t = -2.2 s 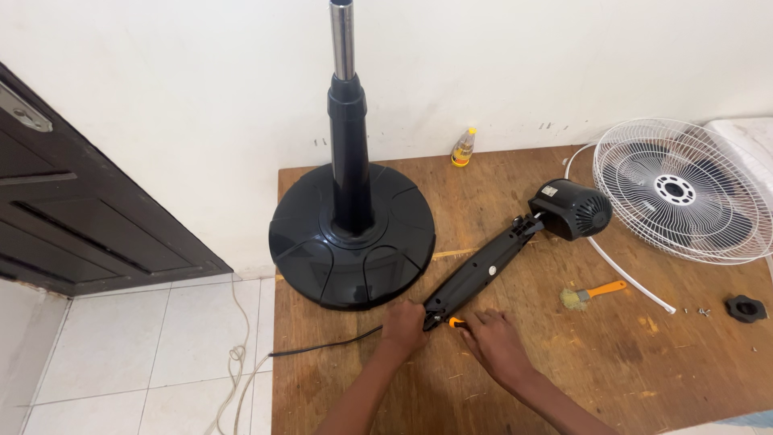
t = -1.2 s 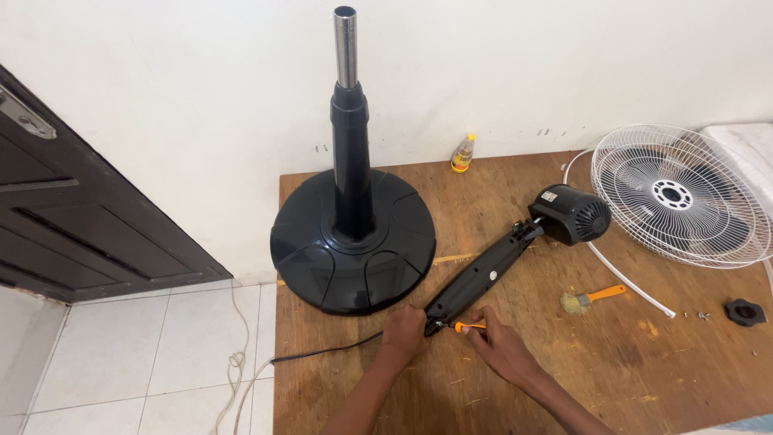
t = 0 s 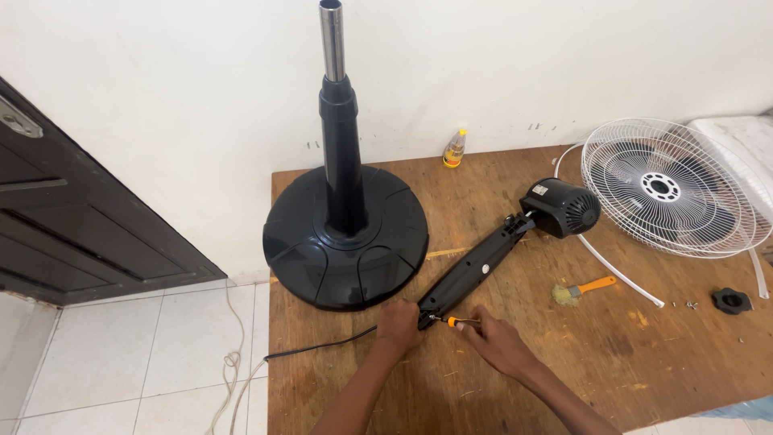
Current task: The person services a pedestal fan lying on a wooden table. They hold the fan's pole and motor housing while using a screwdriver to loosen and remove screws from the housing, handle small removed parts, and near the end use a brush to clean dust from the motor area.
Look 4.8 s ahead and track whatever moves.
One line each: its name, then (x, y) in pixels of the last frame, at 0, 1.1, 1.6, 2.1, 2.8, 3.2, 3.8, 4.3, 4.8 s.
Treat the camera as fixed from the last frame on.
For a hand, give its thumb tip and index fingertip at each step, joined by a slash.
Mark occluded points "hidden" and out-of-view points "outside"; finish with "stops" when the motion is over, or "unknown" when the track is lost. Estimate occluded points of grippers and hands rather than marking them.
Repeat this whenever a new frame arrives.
right hand: (461, 327)/(477, 331) (462, 334)/(474, 323) (460, 327)/(472, 316) (465, 335)/(472, 322) (463, 326)/(473, 330) (460, 325)/(469, 320) (467, 319)/(472, 330) (464, 326)/(474, 333) (466, 334)/(476, 325)

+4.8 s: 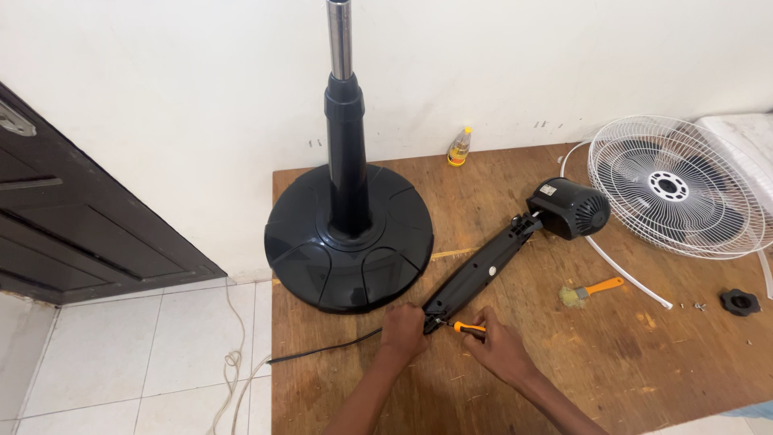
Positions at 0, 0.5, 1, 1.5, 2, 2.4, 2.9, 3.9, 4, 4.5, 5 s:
right hand: (470, 335)/(480, 326) (467, 336)/(476, 322) (466, 332)/(468, 318) (467, 332)/(473, 317) (466, 335)/(475, 330) (464, 329)/(474, 325) (465, 325)/(473, 328) (463, 329)/(470, 332) (467, 338)/(467, 328) (458, 334)/(464, 330) (454, 328)/(456, 344)

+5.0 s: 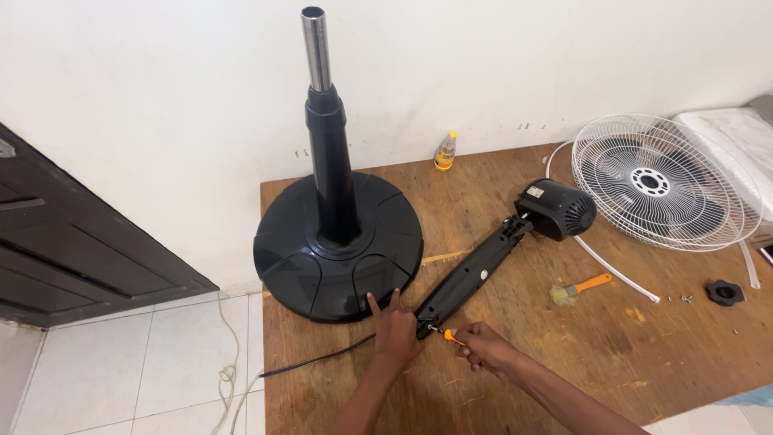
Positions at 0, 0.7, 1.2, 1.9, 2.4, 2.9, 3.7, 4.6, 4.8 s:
left hand: (412, 337)/(406, 331) (412, 341)/(406, 336) (415, 339)/(408, 325) (418, 345)/(409, 326) (418, 349)/(406, 339) (420, 346)/(413, 337) (421, 347)/(411, 314) (429, 331)/(408, 323) (426, 334)/(409, 333)
right hand: (448, 331)/(451, 347) (450, 334)/(454, 347) (446, 335)/(453, 342) (447, 347)/(456, 344) (448, 341)/(452, 345) stops

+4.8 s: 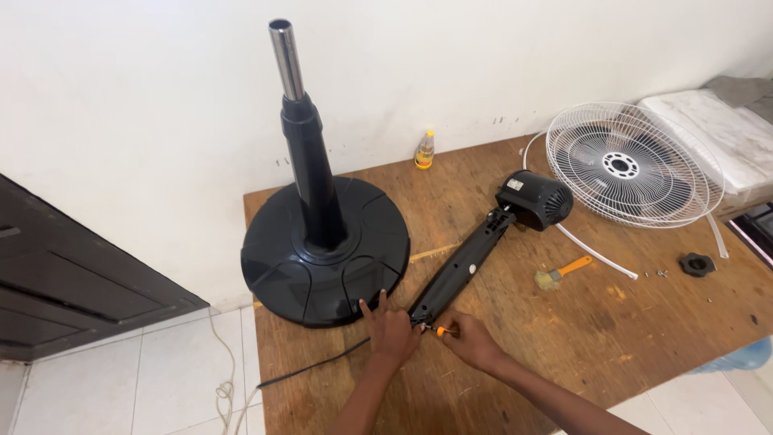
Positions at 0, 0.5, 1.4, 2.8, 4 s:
orange and black screwdriver: (444, 332) (442, 336) (485, 325) (468, 317) (468, 317)
black fan motor and neck housing: (482, 244) (481, 244) (481, 246) (454, 265) (447, 260)
orange-handled brush: (564, 271) (564, 271) (564, 271) (556, 286) (509, 221)
left hand: (420, 330)/(403, 331) (419, 329)/(404, 318) (402, 329)/(395, 318) (377, 359)/(353, 325) (383, 352)/(361, 322)
right hand: (438, 330)/(441, 326) (437, 327)/(440, 334) (481, 327)/(482, 320) (542, 267)/(546, 280) (494, 232)/(495, 223)

